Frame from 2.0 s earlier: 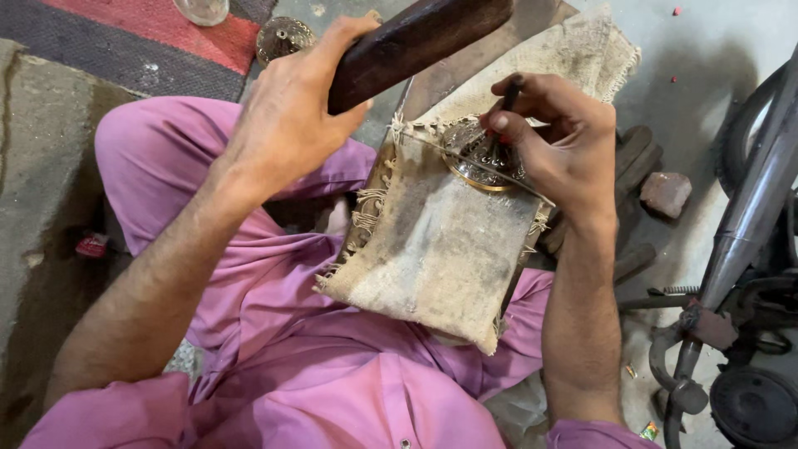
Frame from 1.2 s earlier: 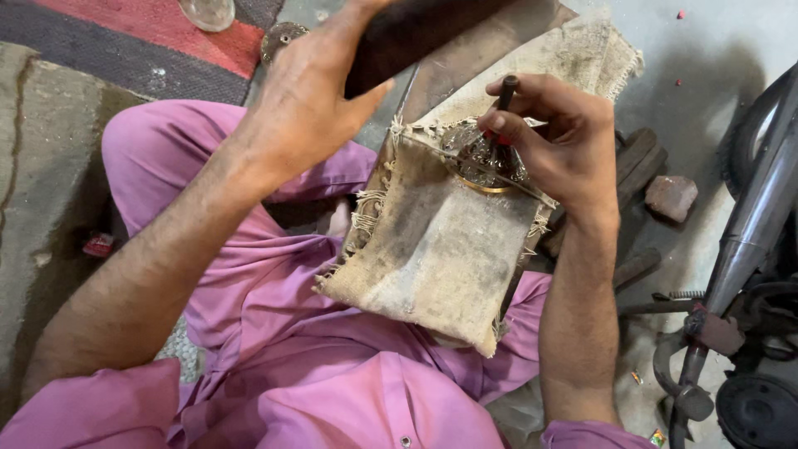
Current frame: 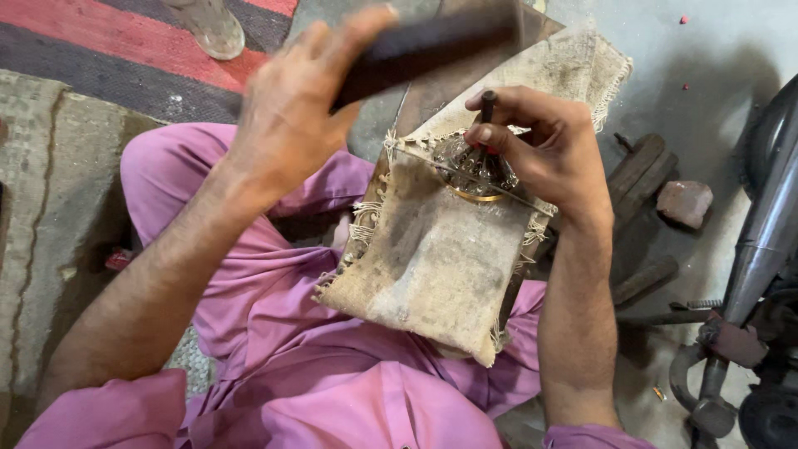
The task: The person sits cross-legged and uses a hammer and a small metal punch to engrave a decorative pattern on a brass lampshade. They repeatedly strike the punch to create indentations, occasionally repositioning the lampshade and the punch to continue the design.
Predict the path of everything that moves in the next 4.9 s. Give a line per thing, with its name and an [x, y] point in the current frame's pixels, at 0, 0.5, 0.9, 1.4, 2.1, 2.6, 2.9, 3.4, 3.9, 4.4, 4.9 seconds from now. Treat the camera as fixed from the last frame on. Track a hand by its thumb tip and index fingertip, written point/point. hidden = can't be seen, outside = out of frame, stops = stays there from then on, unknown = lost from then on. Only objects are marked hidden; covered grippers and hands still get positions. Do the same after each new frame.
dark wooden mallet: [387, 60] [482, 80] [631, 93] [638, 112] [585, 98] [661, 59] [627, 75] [732, 48] [643, 39] [599, 147] [577, 170]
small metal punch: [485, 122] [562, 115] [641, 131] [655, 133] [620, 128] [640, 121] [653, 118] [663, 113] [683, 103] [757, 132] [708, 137]
engraved brass cone lampshade: [475, 166] [475, 166] [475, 166] [475, 166] [475, 166] [475, 166] [475, 166] [475, 166] [475, 166] [475, 166] [696, 119]
left hand: [354, 103]/[379, 23] [487, 130]/[460, 65] [544, 131]/[573, 67] [544, 137]/[587, 77] [500, 109]/[563, 58] [555, 96]/[601, 13] [524, 80]/[600, 32] [585, 83]/[662, 18] [531, 84]/[584, 8] [579, 162]/[576, 84] [693, 162]/[723, 72]
right hand: [480, 133]/[476, 104] [557, 128]/[551, 103] [641, 146]/[635, 128] [648, 144]/[648, 121] [615, 141]/[614, 118] [633, 135]/[631, 111] [647, 132]/[645, 112] [658, 127]/[654, 102] [681, 115]/[675, 98] [771, 132]/[769, 124] [703, 135]/[708, 128]

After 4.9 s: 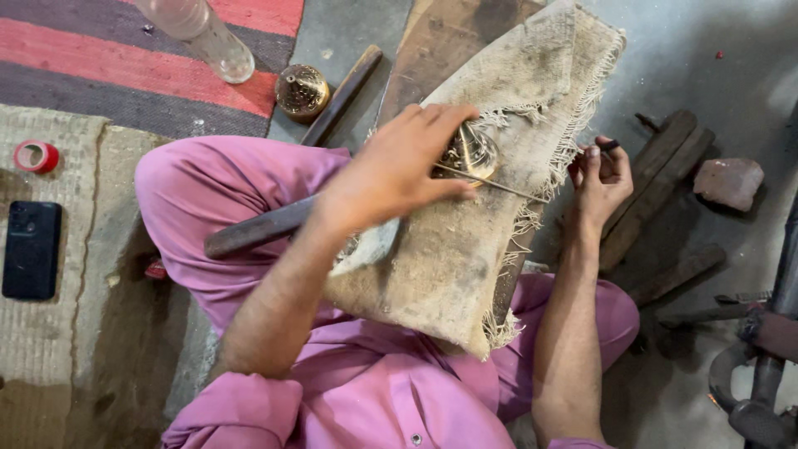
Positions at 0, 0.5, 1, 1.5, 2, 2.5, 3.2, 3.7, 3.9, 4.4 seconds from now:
dark wooden mallet: [297, 217] [297, 217] [303, 232] [321, 151] [297, 96] [309, 105] [299, 116] [307, 85] [309, 82] [315, 104]
small metal punch: [601, 148] [643, 144] [461, 138] [464, 138] [453, 136] [455, 132] [451, 134] [448, 129] [447, 127] [441, 125]
engraved brass cone lampshade: [464, 152] [458, 158] [382, 192] stops
left hand: [471, 194]/[476, 105] [435, 189]/[453, 104] [320, 257]/[312, 219] [351, 178]/[332, 127] [336, 127]/[313, 49] [336, 140]/[323, 75] [311, 116]/[338, 68] [340, 121]/[341, 57] [345, 122]/[336, 39] [315, 110]/[348, 57]
right hand: [595, 147]/[600, 139] [639, 138]/[644, 132] [456, 147]/[453, 122] [459, 144]/[458, 123] [450, 143]/[451, 118] [445, 140]/[453, 112] [445, 140]/[448, 113] [443, 136]/[444, 107] [445, 134]/[442, 105] [439, 131]/[436, 105]

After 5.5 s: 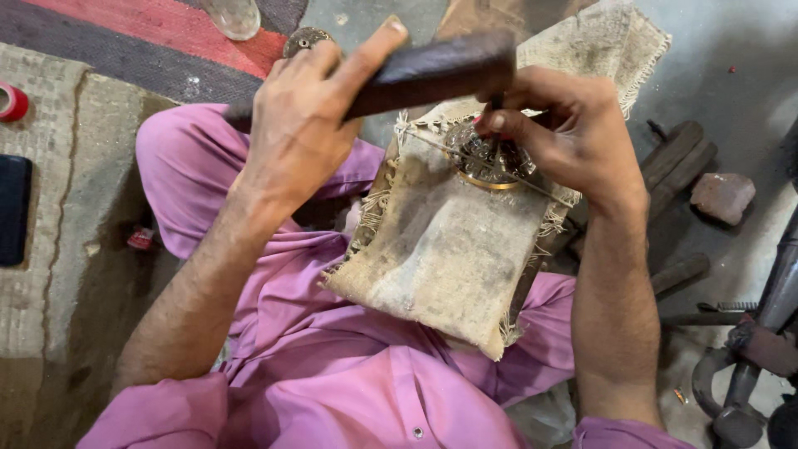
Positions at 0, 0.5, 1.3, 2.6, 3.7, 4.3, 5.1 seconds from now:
dark wooden mallet: [380, 81] [372, 55] [385, 28] [368, 40] [358, 62] [354, 35] [355, 54]
small metal punch: [496, 110] [492, 100] [490, 95] [481, 93] [464, 105] [470, 96] [474, 97]
left hand: [351, 112]/[387, 34] [373, 100]/[363, 19] [371, 84]/outside [344, 65]/[383, 1] [320, 89]/[355, 21] [354, 90]/outside [347, 71]/[369, 11]
right hand: [494, 120]/[488, 94] [486, 108]/[486, 85] [483, 99]/[483, 76] [476, 105]/[473, 82] [468, 118]/[459, 95] [467, 113]/[463, 89] [470, 106]/[466, 85]

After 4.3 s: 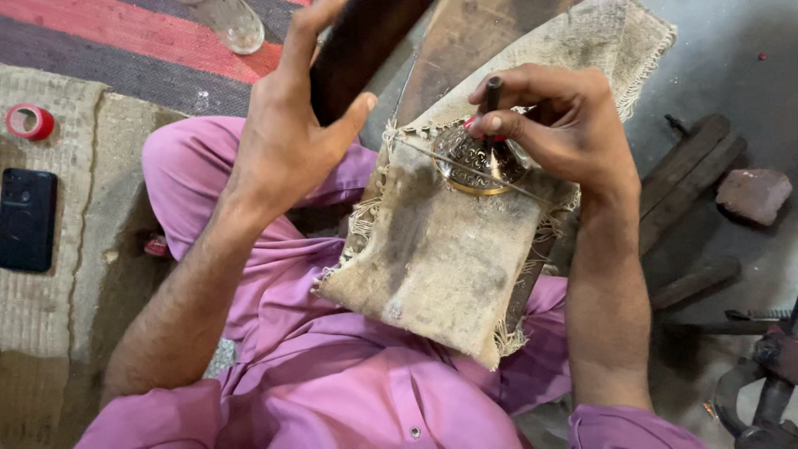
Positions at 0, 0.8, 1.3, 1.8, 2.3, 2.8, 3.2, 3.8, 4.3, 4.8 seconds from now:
dark wooden mallet: [355, 52] [359, 72] [372, 57] [350, 70] [354, 55] [310, 184] [279, 203] [279, 203] [307, 189] [319, 107]
small metal punch: [490, 107] [495, 108] [502, 106] [494, 103] [488, 106] [622, 96] [615, 114] [553, 110] [476, 110] [475, 117]
engraved brass cone lampshade: [479, 160] [479, 160] [479, 160] [479, 160] [479, 160] [479, 160] [469, 148] [466, 152] [450, 160] [450, 160]
left hand: [364, 106]/[348, 12] [357, 86]/[377, 23] [387, 93]/[374, 4] [336, 68]/[376, 15] [349, 70]/[378, 10] [320, 210]/[341, 145] [493, 191]/[469, 94] [452, 192]/[489, 93] [332, 216]/[328, 169] [349, 126]/[354, 52]
right hand: [487, 127]/[482, 101] [490, 119]/[485, 95] [496, 122]/[495, 100] [489, 118]/[483, 95] [488, 121]/[479, 99] [633, 97]/[626, 85] [623, 116]/[622, 102] [543, 115]/[550, 91] [473, 119]/[470, 91] [472, 124]/[468, 96]

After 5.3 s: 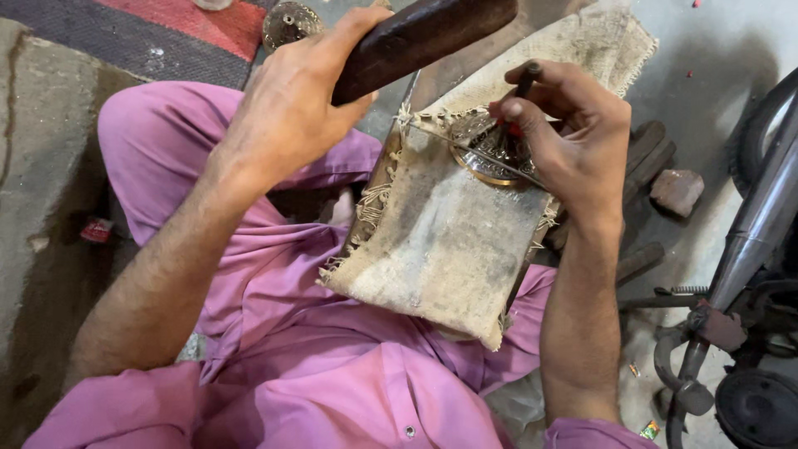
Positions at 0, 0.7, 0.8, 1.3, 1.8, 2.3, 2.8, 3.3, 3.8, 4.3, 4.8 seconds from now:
dark wooden mallet: [380, 56] [417, 38] [405, 31] [429, 19] [403, 31] [422, 4] [407, 37] [385, 53] [399, 27] [412, 21] [401, 31]
small metal punch: [519, 94] [514, 90] [515, 87] [516, 86] [514, 86] [511, 87] [509, 97] [498, 96] [504, 91] stops
left hand: [368, 95]/[379, 13] [388, 63]/outside [375, 55]/outside [395, 50]/outside [385, 48]/outside [383, 50]/outside [411, 104]/[382, 20] [347, 87]/[393, 9] [388, 72]/outside [366, 72]/outside [373, 60]/outside
right hand: [510, 99]/[516, 77] [505, 92]/[508, 69] [508, 94]/[511, 72] [506, 92]/[510, 67] [506, 91]/[507, 64] [501, 96]/[502, 70] [504, 113]/[496, 84] [497, 109]/[493, 87] [496, 102]/[496, 76] [496, 101]/[495, 76] [497, 96]/[496, 76]

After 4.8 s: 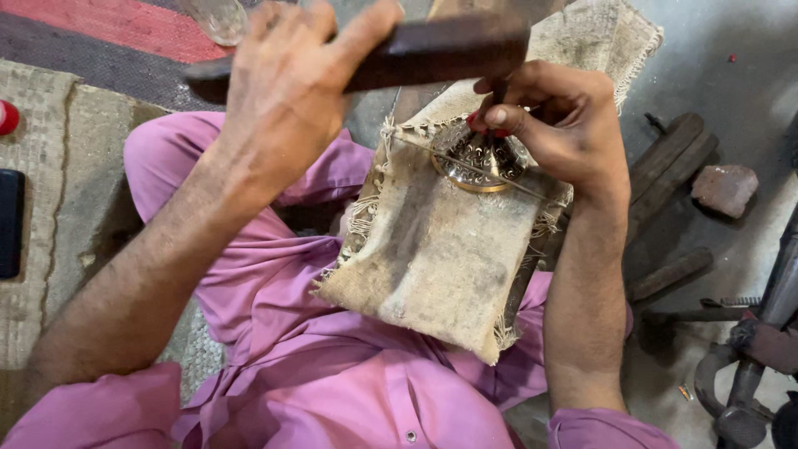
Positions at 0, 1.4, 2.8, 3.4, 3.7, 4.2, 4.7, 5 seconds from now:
dark wooden mallet: [364, 60] [327, 125] [288, 218] stops
small metal punch: [495, 102] [623, 84] hidden hidden hidden hidden hidden hidden
engraved brass cone lampshade: [476, 156] [476, 156] [514, 92] [464, 72] outside [181, 52] [158, 40] [158, 40]
thin holding cord: [473, 168] [473, 168] [473, 168] [473, 168] [473, 168] [473, 168] [457, 148] [538, 221]
left hand: [356, 86]/[389, 0] [324, 168]/[330, 97] [487, 151]/[497, 96] [451, 125]/[392, 12] outside [203, 46]/[168, 15] [257, 36]/[256, 12] [318, 36]/outside
right hand: [490, 111]/[487, 90] [629, 87]/[623, 70] [519, 144]/[515, 132] [597, 122]/[590, 125] [531, 132]/[540, 104] [471, 147]/[472, 137] [557, 162]/[554, 158] [606, 266]/[604, 270]

